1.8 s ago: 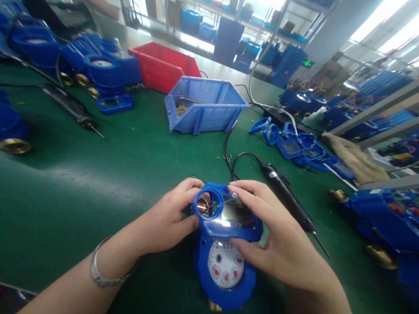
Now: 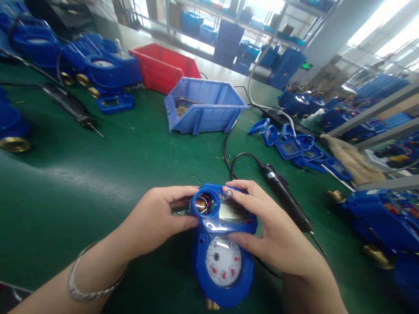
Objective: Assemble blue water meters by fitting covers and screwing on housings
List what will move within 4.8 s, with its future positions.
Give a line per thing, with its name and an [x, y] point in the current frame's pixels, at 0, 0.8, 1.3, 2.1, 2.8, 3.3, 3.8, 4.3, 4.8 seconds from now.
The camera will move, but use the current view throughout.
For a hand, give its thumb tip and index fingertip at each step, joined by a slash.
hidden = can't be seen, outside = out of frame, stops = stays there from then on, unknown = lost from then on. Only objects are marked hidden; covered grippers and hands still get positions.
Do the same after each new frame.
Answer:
blue water meter with brass fittings: [223, 249] [224, 249] [224, 247] [223, 247] [224, 246] [224, 249] [222, 230] [217, 223] [217, 229]
left hand: [203, 219]/[206, 193] [223, 221]/[209, 188] [206, 213]/[216, 189] [222, 220]/[212, 191] [222, 218]/[214, 191] [225, 221]/[222, 203] [192, 231]/[205, 206] [202, 207]/[211, 216] [215, 225]/[220, 216]
right hand: [230, 229]/[222, 192] [229, 230]/[218, 195] [231, 228]/[223, 191] [225, 233]/[219, 192] [239, 184]/[228, 192] [242, 184]/[230, 194] [250, 254]/[255, 218] [233, 257]/[230, 249] [246, 249]/[225, 238]

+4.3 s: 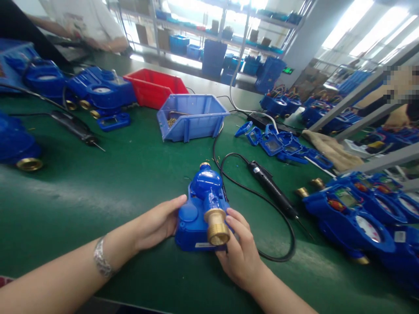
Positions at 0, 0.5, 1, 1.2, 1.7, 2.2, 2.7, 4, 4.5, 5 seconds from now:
blue water meter with brass fittings: [205, 210] [204, 213] [194, 200] [189, 201] [183, 195] stops
left hand: [191, 197]/[201, 207] [202, 210]/[209, 206] [190, 199]/[200, 199] [182, 196]/[191, 196] [176, 191]/[186, 190] [175, 190]/[186, 189] [175, 191]/[186, 188] [175, 192]/[185, 189] [175, 191]/[186, 189] [175, 190]/[183, 192]
right hand: [222, 239]/[214, 227] [226, 224]/[209, 217] [189, 212]/[187, 209] [211, 168]/[200, 164] [210, 159]/[214, 156] [205, 168]/[207, 170] [199, 188]/[203, 193] [206, 215]/[207, 207] [214, 160]/[216, 157] [208, 150]/[210, 152]

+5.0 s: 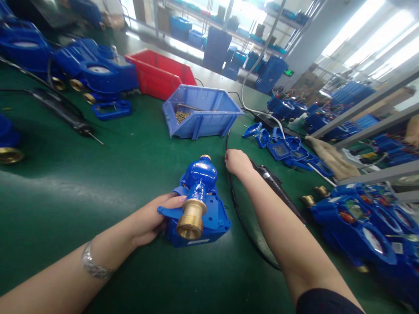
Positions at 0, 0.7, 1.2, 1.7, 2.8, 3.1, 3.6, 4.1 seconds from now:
blue water meter with brass fittings: [198, 203] [202, 207] [205, 209] [232, 219] stops
black corded electric screwdriver: [279, 192] [279, 192] [282, 193] [360, 180] [315, 169] [311, 169] [325, 167] [405, 220]
left hand: [191, 198]/[198, 199] [202, 202]/[207, 207] [203, 203]/[206, 206] [232, 214]/[229, 214] [236, 214]/[227, 203] [234, 216]/[227, 205] [233, 220]/[228, 211] [227, 223]/[222, 213]
right hand: [221, 152]/[221, 153] [205, 235]/[202, 244] [282, 193]/[279, 185] [342, 182]/[357, 169] [278, 176]/[288, 169] [276, 178]/[286, 170] [298, 178]/[312, 158] [344, 219]/[368, 203]

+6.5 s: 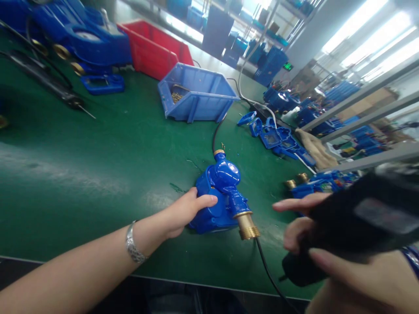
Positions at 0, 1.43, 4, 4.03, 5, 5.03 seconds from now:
black corded electric screwdriver: hidden [332, 216] [329, 188] [330, 188] [351, 182] [356, 182]
left hand: [221, 196]/[216, 192] [224, 198]/[221, 193] [215, 180]/[211, 186] [215, 184]/[212, 190] unknown

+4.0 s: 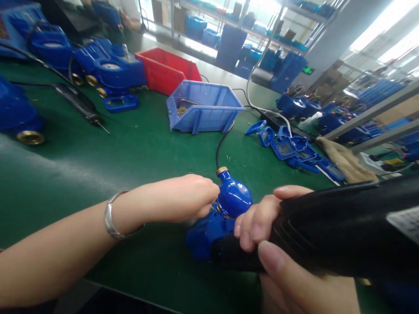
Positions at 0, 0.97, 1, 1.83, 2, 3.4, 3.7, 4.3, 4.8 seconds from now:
blue water meter with brass fittings: [220, 216] [220, 216] [220, 216] [228, 223] [226, 223] [212, 217] [212, 218] [214, 221] [203, 224]
black corded electric screwdriver: [323, 232] [341, 224] [348, 224] [310, 164] [295, 163] [415, 205] [293, 200] [285, 209] [285, 209]
right hand: [257, 231]/[283, 192] [306, 240]/[318, 174] [327, 239]/[337, 172] [258, 164]/[285, 144] [248, 169]/[271, 154] outside/[413, 167] [274, 195]/[281, 191] [255, 276]/[252, 235] [218, 258]/[219, 217]

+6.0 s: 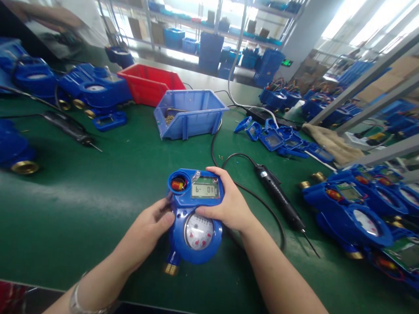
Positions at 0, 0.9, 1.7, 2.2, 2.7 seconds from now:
blue cover with display window and round socket: [196, 188] [192, 184] [185, 185] [189, 190] [190, 188]
left hand: [177, 211]/[186, 198] [179, 269]/[190, 211] [187, 270]/[199, 228] [195, 262]/[189, 220] [199, 259]/[186, 223]
right hand: [193, 214]/[205, 169] [187, 202]/[207, 168] [172, 262]/[186, 224] [176, 259]/[196, 224] [177, 257]/[185, 227]

